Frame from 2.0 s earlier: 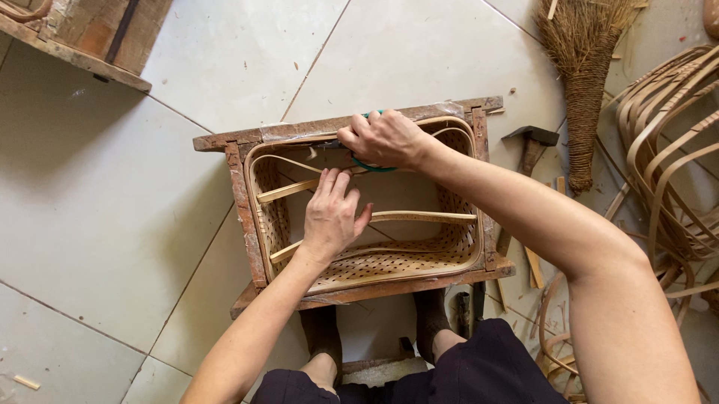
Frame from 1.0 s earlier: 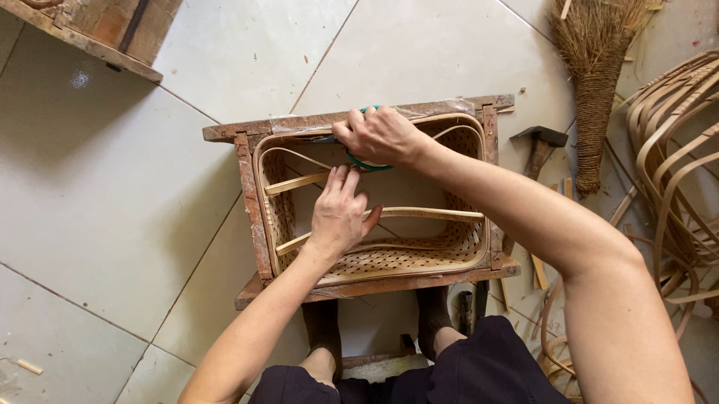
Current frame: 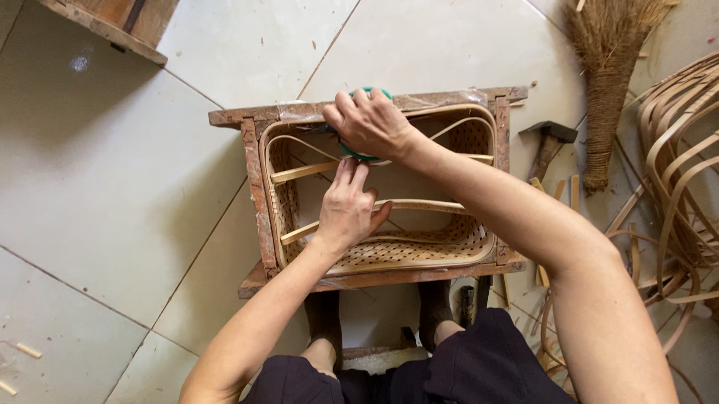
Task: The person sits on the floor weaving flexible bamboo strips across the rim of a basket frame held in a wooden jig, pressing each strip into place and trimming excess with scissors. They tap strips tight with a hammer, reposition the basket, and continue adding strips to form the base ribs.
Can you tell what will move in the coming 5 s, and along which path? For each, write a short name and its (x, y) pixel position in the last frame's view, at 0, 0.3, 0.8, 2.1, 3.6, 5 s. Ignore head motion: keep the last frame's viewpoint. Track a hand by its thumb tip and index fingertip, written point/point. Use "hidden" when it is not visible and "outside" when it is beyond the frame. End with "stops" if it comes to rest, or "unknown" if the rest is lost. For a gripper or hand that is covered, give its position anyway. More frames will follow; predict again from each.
green-handled scissors: (351, 132) (352, 135) (374, 132) hidden hidden (518, 156)
left hand: (387, 205)/(367, 198) (389, 201)/(366, 200) (377, 183)/(367, 174) (370, 151)/(364, 152) (369, 140)/(366, 128) (420, 281)/(419, 267)
right hand: (337, 114)/(342, 107) (336, 115)/(347, 114) (370, 118)/(379, 108) (482, 140)/(490, 121) (488, 150)/(491, 121) (469, 280)/(467, 272)

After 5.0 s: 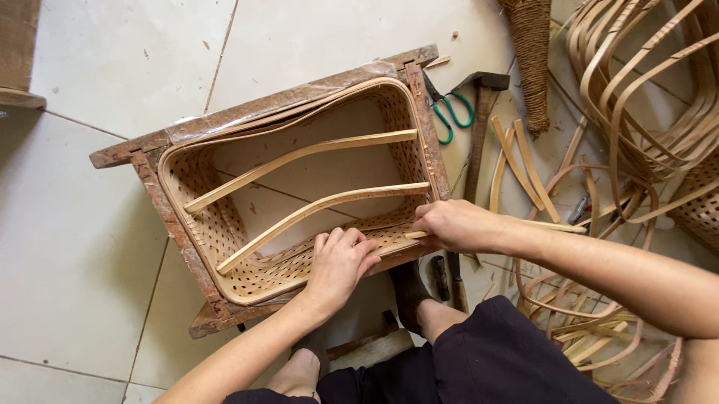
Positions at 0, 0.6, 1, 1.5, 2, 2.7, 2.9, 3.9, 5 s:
short bamboo strip: (483, 228) (466, 241) (457, 243) (443, 244) (439, 243) (415, 181) (402, 179) (389, 173) (383, 172)
left hand: (377, 260)/(374, 247) (377, 262)/(371, 248) (374, 262)/(367, 245) (374, 260)/(365, 246) (375, 264)/(371, 255) (371, 279)/(368, 260) (373, 279)/(370, 262) (317, 114)/(319, 114) (317, 105)/(314, 100)
right hand: (426, 247)/(423, 239) (438, 250)/(415, 236) (434, 253)/(414, 239) (426, 248)/(416, 238) (422, 251)/(416, 241) (392, 107)/(384, 118) (382, 99)/(374, 111) (356, 109)/(365, 109) (352, 116)/(354, 113)

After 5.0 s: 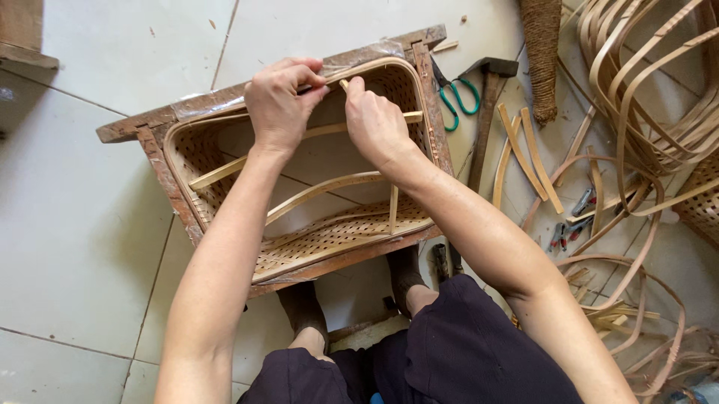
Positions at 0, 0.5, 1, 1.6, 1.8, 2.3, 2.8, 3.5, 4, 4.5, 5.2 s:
short bamboo strip: (388, 157) (392, 162) (384, 131) stops
short bamboo strip: (520, 155) (520, 155) (516, 150) (475, 93) (367, 151) (367, 167) (364, 161) (353, 161) (346, 141) stops
short bamboo strip: (501, 168) (501, 168) (501, 168) (501, 168) (501, 168) (501, 168) (501, 168) (501, 168) (501, 168) (420, 164) (312, 159)
left hand: (323, 86)/(320, 81) (320, 96)/(317, 85) (340, 275)/(332, 252) (344, 267)/(341, 241) (343, 265)/(342, 239) (313, 155)/(303, 134) (294, 93)/(291, 88) (258, 106)/(253, 97) (252, 126)/(251, 112) (313, 251)/(306, 227) (314, 257)/(303, 237)
right hand: (358, 100)/(361, 96) (352, 106)/(356, 100) (496, 124)/(517, 103) (457, 68)/(433, 80) (357, 86)/(344, 88) (347, 103)/(348, 104) (341, 117)/(345, 117) (283, 103)/(271, 62) (505, 63)/(510, 46) (502, 83)/(505, 78) (298, 46)/(288, 67)

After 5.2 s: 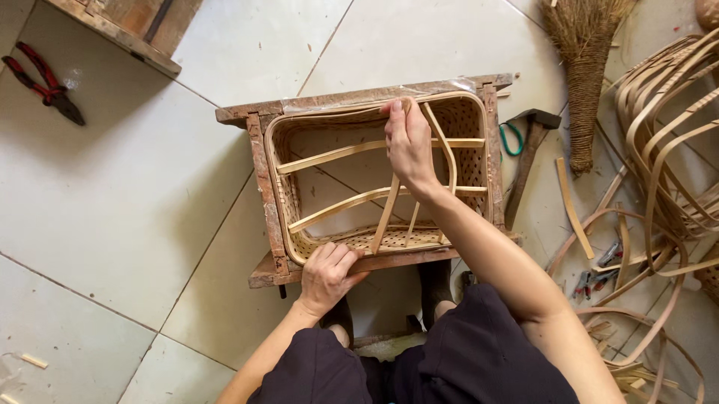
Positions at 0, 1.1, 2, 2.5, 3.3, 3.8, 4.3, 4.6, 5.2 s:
wooden-handled hammer: (526, 164) (526, 164) (526, 164) (526, 164) (526, 164) (526, 164) (526, 164) (528, 156) (357, 111)
short bamboo strip: (571, 209) (571, 209) (580, 200) (575, 91) (355, 186) (360, 188) (359, 177) stops
left hand: (366, 272)/(362, 252) (352, 116)/(349, 110) (308, 128)/(308, 122) (318, 121)/(312, 117) (319, 119)/(315, 114) (317, 120)/(313, 116) (274, 170)/(235, 137) (291, 242)/(264, 207) (295, 222)/(274, 196)
right hand: (399, 97)/(384, 110) (367, 134)/(371, 138) (552, 172)/(571, 156) (557, 74)/(553, 93) (336, 118)/(344, 123) (334, 133)/(341, 135) (509, 134)/(516, 120) (514, 169)/(535, 154) (401, 151)/(386, 116)

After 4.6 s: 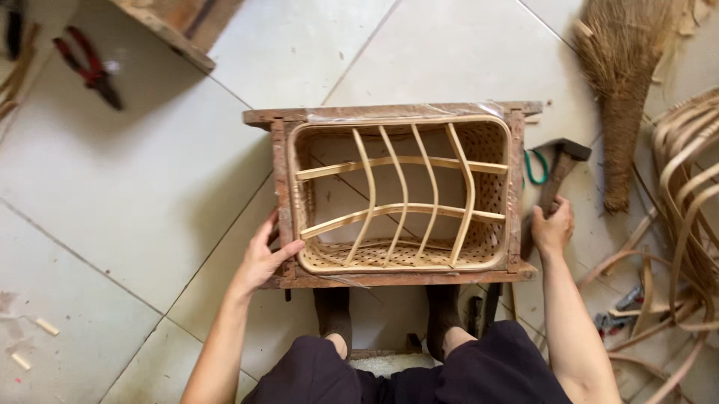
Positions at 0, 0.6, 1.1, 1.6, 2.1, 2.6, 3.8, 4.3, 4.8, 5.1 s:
wooden-handled hammer: (552, 189) (384, 127) (343, 125) (435, 127) (531, 131) (555, 155) (494, 281) (458, 277) (405, 267) (366, 265)
left hand: (301, 247)/(280, 208) (307, 227)/(290, 199) (314, 225)/(293, 197) (311, 227)/(293, 199) (312, 245)/(289, 217) (306, 247)/(284, 221) (306, 251)/(285, 218) (310, 251)/(290, 215) (288, 220)/(280, 199) (273, 217)/(277, 198)
right hand: (536, 200)/(560, 187) (419, 171)/(408, 135) (380, 161)/(366, 123) (458, 174)/(453, 134) (537, 179)/(550, 142) (553, 200)/(573, 166) (514, 310)/(514, 295) (499, 313)/(477, 295) (457, 289)/(416, 279) (417, 278)/(372, 272)

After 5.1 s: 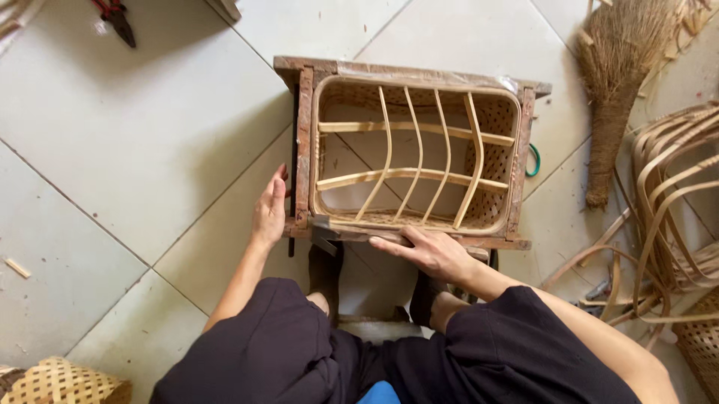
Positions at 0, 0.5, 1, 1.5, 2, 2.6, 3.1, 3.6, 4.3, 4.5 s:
green-handled scissors: (532, 159) (532, 159) (532, 159) (532, 159) (527, 158) (539, 188) (541, 190) (544, 191) (534, 191) (534, 191)
wooden-handled hammer: (365, 236) (346, 166) (379, 86) (588, 179) (556, 201) (556, 201) (556, 201) (556, 201) (573, 221) (641, 230)
woven basket in wooden jig: (412, 155) (412, 155) (412, 155) (412, 155) (411, 170) (403, 175) (422, 122) (401, 152) (457, 73) (448, 71)
left hand: (278, 181)/(281, 166) (312, 196)/(292, 170) (318, 197)/(296, 176) (282, 171)/(284, 165) (269, 185)/(270, 175) (271, 182)/(275, 159) (239, 146)/(234, 132) (272, 180)/(264, 165) (292, 154)/(277, 139) (294, 153)/(278, 138)
right hand: (413, 252)/(373, 240) (398, 193)/(365, 177) (411, 126)/(390, 100) (565, 206)/(591, 193) (505, 180)/(520, 163) (491, 194)/(492, 185) (547, 179)/(554, 163) (502, 187)/(505, 176) (561, 207)/(573, 210) (690, 209)/(667, 202)

